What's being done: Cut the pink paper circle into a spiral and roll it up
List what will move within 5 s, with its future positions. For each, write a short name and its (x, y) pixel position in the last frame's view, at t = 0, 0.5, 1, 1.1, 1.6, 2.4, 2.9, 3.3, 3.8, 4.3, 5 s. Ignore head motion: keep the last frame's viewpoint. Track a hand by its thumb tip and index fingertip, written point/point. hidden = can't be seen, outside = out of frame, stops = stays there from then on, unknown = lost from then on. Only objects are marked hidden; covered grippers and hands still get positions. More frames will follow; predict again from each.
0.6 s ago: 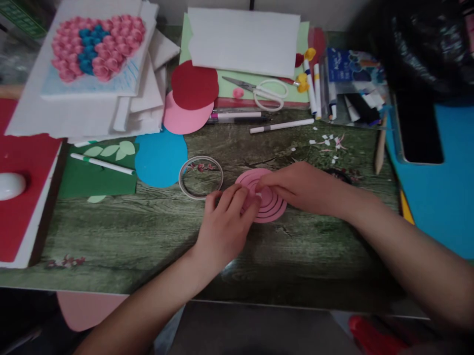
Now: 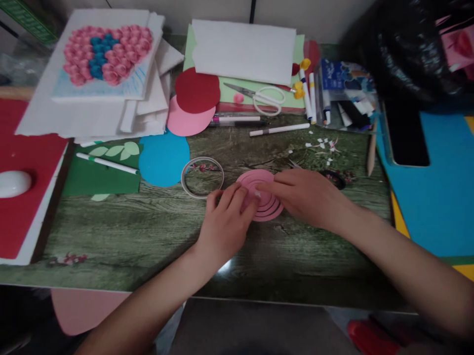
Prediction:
left hand: (244, 210)/(258, 199) (243, 212)/(258, 199) (241, 211)/(258, 200) (242, 211)/(257, 199) (242, 209)/(255, 194) (246, 188)/(254, 190) (253, 175)/(248, 170) (247, 178)/(248, 174) (249, 178)/(250, 175) (253, 177)/(249, 171) (253, 174)/(251, 172)
right hand: (275, 193)/(259, 191) (274, 197)/(260, 194) (263, 191)/(260, 188) (261, 190)/(261, 185) (261, 190)/(267, 182) (259, 188)/(266, 182) (270, 190)/(270, 188) (287, 181)/(288, 178) (280, 182)/(281, 181) (270, 177)/(274, 174) (279, 176)/(281, 174)

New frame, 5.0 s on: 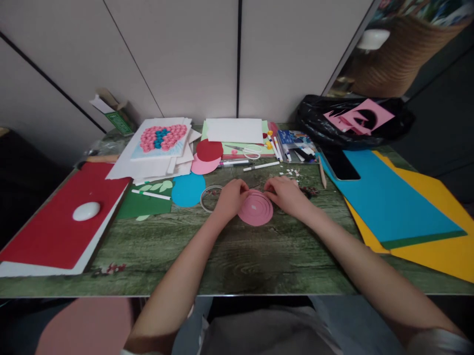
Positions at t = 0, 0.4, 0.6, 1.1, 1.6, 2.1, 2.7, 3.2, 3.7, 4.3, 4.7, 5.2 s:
left hand: (248, 193)/(247, 192) (247, 194)/(244, 192) (246, 193)/(244, 193) (264, 197)/(259, 196) (269, 199)/(270, 196) (271, 195)/(270, 196) (271, 198)/(271, 199) (270, 197)/(271, 198) (269, 199)/(271, 199) (268, 199)/(270, 198) stops
right hand: (266, 193)/(268, 192) (274, 193)/(275, 194) (278, 193)/(278, 194) (273, 195)/(272, 188) (275, 197)/(274, 196) (278, 195)/(273, 193) (278, 199)/(273, 197) (273, 201)/(273, 199) (273, 201)/(274, 202) (273, 200)/(274, 200) stops

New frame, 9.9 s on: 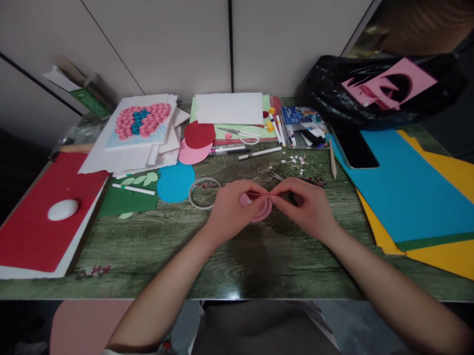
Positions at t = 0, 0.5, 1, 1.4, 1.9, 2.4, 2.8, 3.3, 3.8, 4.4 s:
left hand: (264, 199)/(268, 196) (263, 198)/(270, 195) (262, 196)/(268, 195) (261, 197)/(268, 193) (262, 196)/(268, 194) (263, 198)/(269, 196) (264, 199)/(269, 197) (265, 199)/(271, 196) (269, 204)/(274, 197) (274, 208)/(275, 203)
right hand: (272, 198)/(271, 199) (272, 198)/(274, 199) (272, 196)/(270, 194) (274, 194)/(270, 193) (273, 196)/(271, 195) (272, 197)/(273, 198) (270, 197)/(274, 199) (271, 197)/(276, 200) (273, 199)/(281, 202) (272, 202)/(280, 203)

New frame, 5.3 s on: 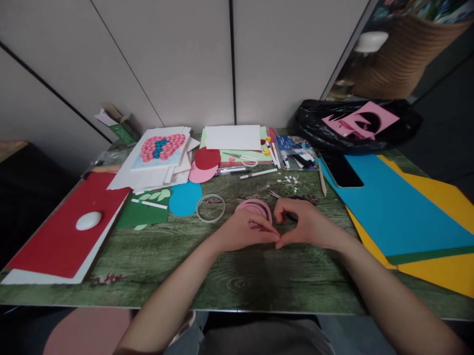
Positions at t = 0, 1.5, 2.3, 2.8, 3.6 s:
pink paper spiral: (256, 211) (256, 213) (258, 220) stops
left hand: (279, 241)/(282, 240) (276, 228)/(277, 230) (268, 216)/(271, 215) (271, 216)/(275, 212) (270, 217)/(275, 219)
right hand: (274, 243)/(282, 224) (269, 227)/(285, 224) (272, 213)/(273, 214) (272, 211)/(271, 210) (267, 216)/(268, 211)

